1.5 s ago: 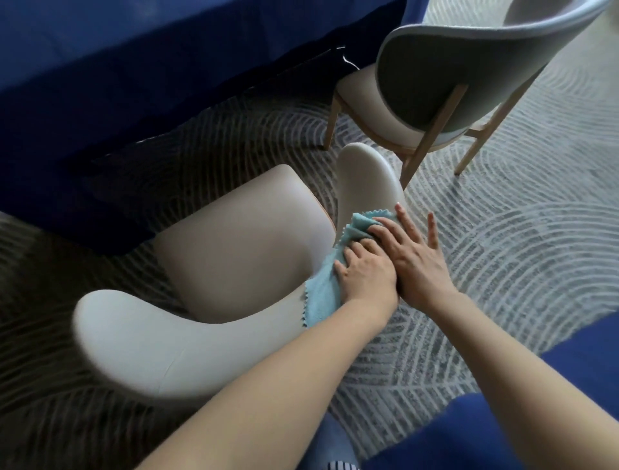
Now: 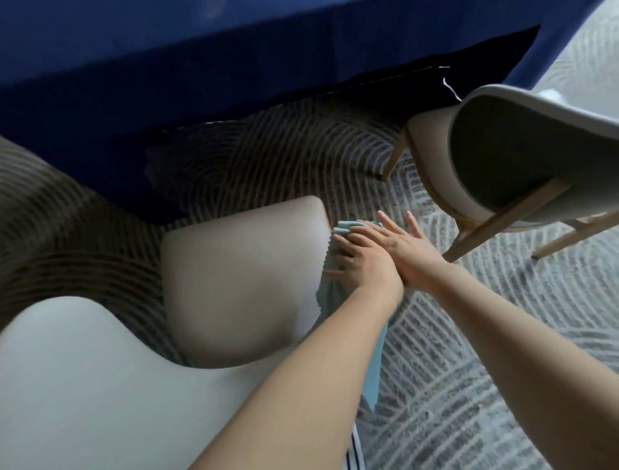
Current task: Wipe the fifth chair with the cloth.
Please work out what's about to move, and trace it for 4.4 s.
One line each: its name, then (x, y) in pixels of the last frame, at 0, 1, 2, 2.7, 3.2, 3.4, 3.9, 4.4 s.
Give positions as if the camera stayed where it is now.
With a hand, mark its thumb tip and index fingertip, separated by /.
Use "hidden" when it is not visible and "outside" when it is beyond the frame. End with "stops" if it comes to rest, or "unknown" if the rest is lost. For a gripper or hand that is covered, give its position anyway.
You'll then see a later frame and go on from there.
light blue cloth: (341, 269) (262, 407) (36, 432) (18, 344) (17, 305) (32, 298) (41, 307) outside
left hand: (363, 255)/(342, 233) (270, 444)/(278, 389) (38, 468)/(58, 452) (14, 365)/(21, 364) (25, 318)/(40, 318) (26, 305)/(47, 307) (30, 326)/(40, 312) outside/(3, 351)
right hand: (365, 255)/(348, 224) (268, 469)/(278, 417) outside/(91, 446) (32, 420)/(21, 400) (22, 366)/(1, 352) (35, 334)/(37, 323) (22, 352)/(38, 324) outside/(25, 359)

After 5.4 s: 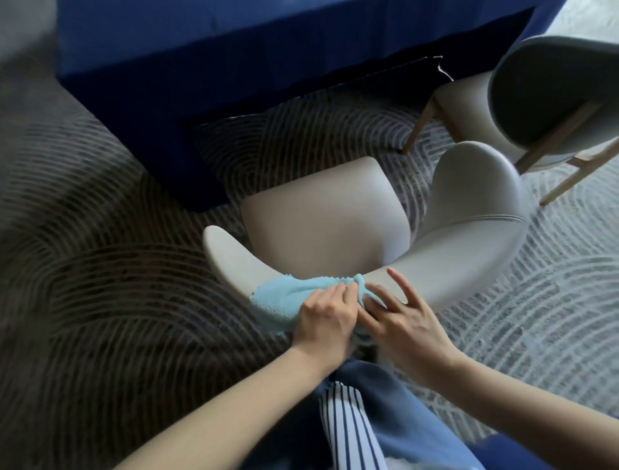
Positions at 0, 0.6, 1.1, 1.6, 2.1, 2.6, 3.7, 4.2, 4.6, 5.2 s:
light blue cloth: (308, 297) (419, 276) (457, 243) (463, 209) (485, 204) (484, 206) (466, 221) (422, 263) (363, 283) (281, 284)
left hand: (341, 323)/(351, 295) (450, 281)/(448, 261) (489, 235)/(473, 192) (506, 195)/(466, 157) (488, 161)/(457, 148) (477, 156)/(451, 147) (495, 232)/(468, 199) (445, 291)/(438, 245) (367, 327)/(373, 285) (272, 316)/(279, 292)
right hand: (378, 304)/(354, 289) (488, 261)/(463, 249) (509, 208)/(492, 205) (503, 167)/(483, 165) (483, 152)/(462, 151) (470, 158)/(453, 138) (496, 233)/(479, 200) (450, 297)/(440, 256) (379, 329)/(376, 289) (295, 330)/(290, 294)

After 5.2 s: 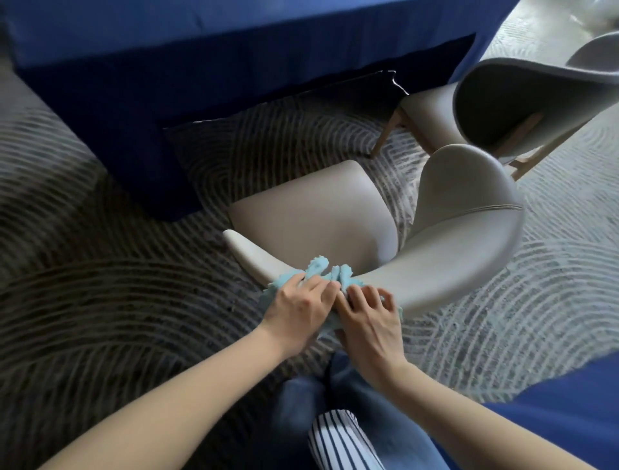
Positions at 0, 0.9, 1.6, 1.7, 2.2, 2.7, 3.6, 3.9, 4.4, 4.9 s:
light blue cloth: (327, 281) (261, 249) (238, 250) (241, 246) (275, 260) (350, 290) (461, 252) (478, 229) (474, 206) (466, 170)
left hand: (322, 313)/(331, 287) (258, 250)/(264, 249) (244, 269)/(228, 213) (247, 268)/(237, 221) (269, 291)/(269, 269) (370, 308)/(371, 291) (483, 280)/(488, 262) (505, 264)/(502, 243) (523, 244)/(502, 220) (493, 170)/(480, 167)
right hand: (342, 324)/(338, 289) (271, 296)/(273, 258) (240, 261)/(233, 212) (245, 264)/(244, 221) (298, 324)/(295, 271) (411, 298)/(389, 287) (500, 240)/(496, 234) (511, 220)/(505, 215) (502, 204)/(493, 198) (487, 180)/(473, 164)

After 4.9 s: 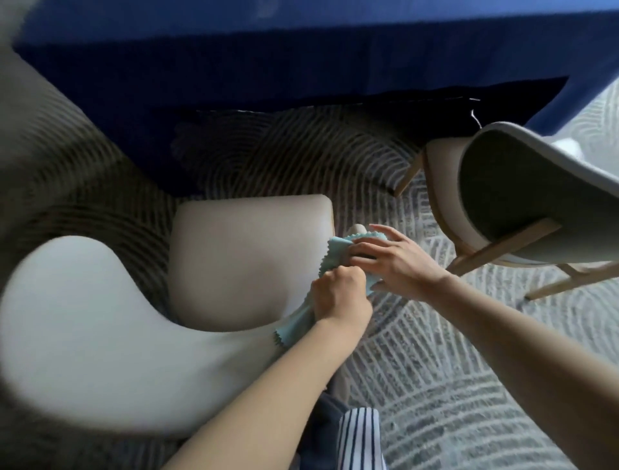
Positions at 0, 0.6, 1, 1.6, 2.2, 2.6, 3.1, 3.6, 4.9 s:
light blue cloth: (334, 269) (332, 264) (336, 271) (342, 252) (318, 303) (258, 362) (139, 399) (38, 367) (1, 238)
left hand: (357, 285)/(351, 274) (364, 264)/(355, 253) (363, 241)/(357, 234) (358, 261)/(342, 246) (321, 337)/(313, 304) (236, 404)/(252, 361) (90, 419)/(134, 396) outside/(37, 358) outside/(11, 222)
right hand: (371, 292)/(351, 265) (355, 267)/(336, 239) (369, 241)/(349, 224) (356, 246)/(337, 234) (329, 330)/(320, 306) (267, 403)/(261, 376) (142, 439)/(154, 411) (23, 402)/(42, 342) (10, 228)/(9, 216)

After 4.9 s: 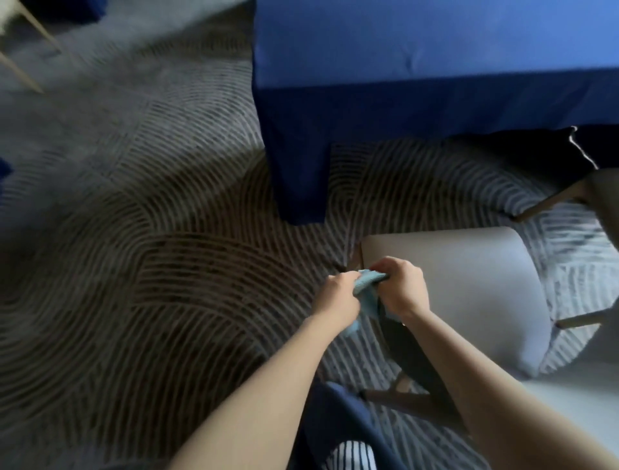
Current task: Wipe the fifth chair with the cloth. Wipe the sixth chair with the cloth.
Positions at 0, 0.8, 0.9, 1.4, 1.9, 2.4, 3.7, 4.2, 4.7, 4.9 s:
light blue cloth: (368, 293) outside outside outside outside outside outside outside outside outside
left hand: (351, 292)/(366, 275) outside outside outside outside outside outside outside outside outside
right hand: (380, 282)/(367, 268) outside outside outside outside outside outside outside outside outside

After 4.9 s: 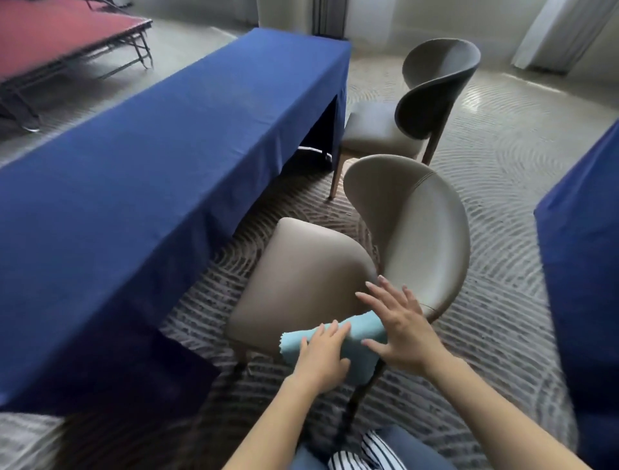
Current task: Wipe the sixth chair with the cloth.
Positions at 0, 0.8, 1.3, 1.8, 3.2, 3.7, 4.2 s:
light blue cloth: (348, 342) (361, 327) (401, 310) (420, 283) (419, 183) (406, 176) (385, 167)
left hand: (344, 353)/(346, 316) (348, 365)/(356, 349) (395, 343)/(397, 335) (434, 342)/(426, 317) (448, 192)/(434, 189) (467, 182)/(441, 183) (397, 164)/(385, 167)
right hand: (363, 339)/(358, 292) (373, 330)/(356, 328) (417, 316)/(401, 312) (434, 302)/(421, 288) (440, 196)/(419, 183) (420, 172)/(405, 181) (401, 169)/(381, 168)

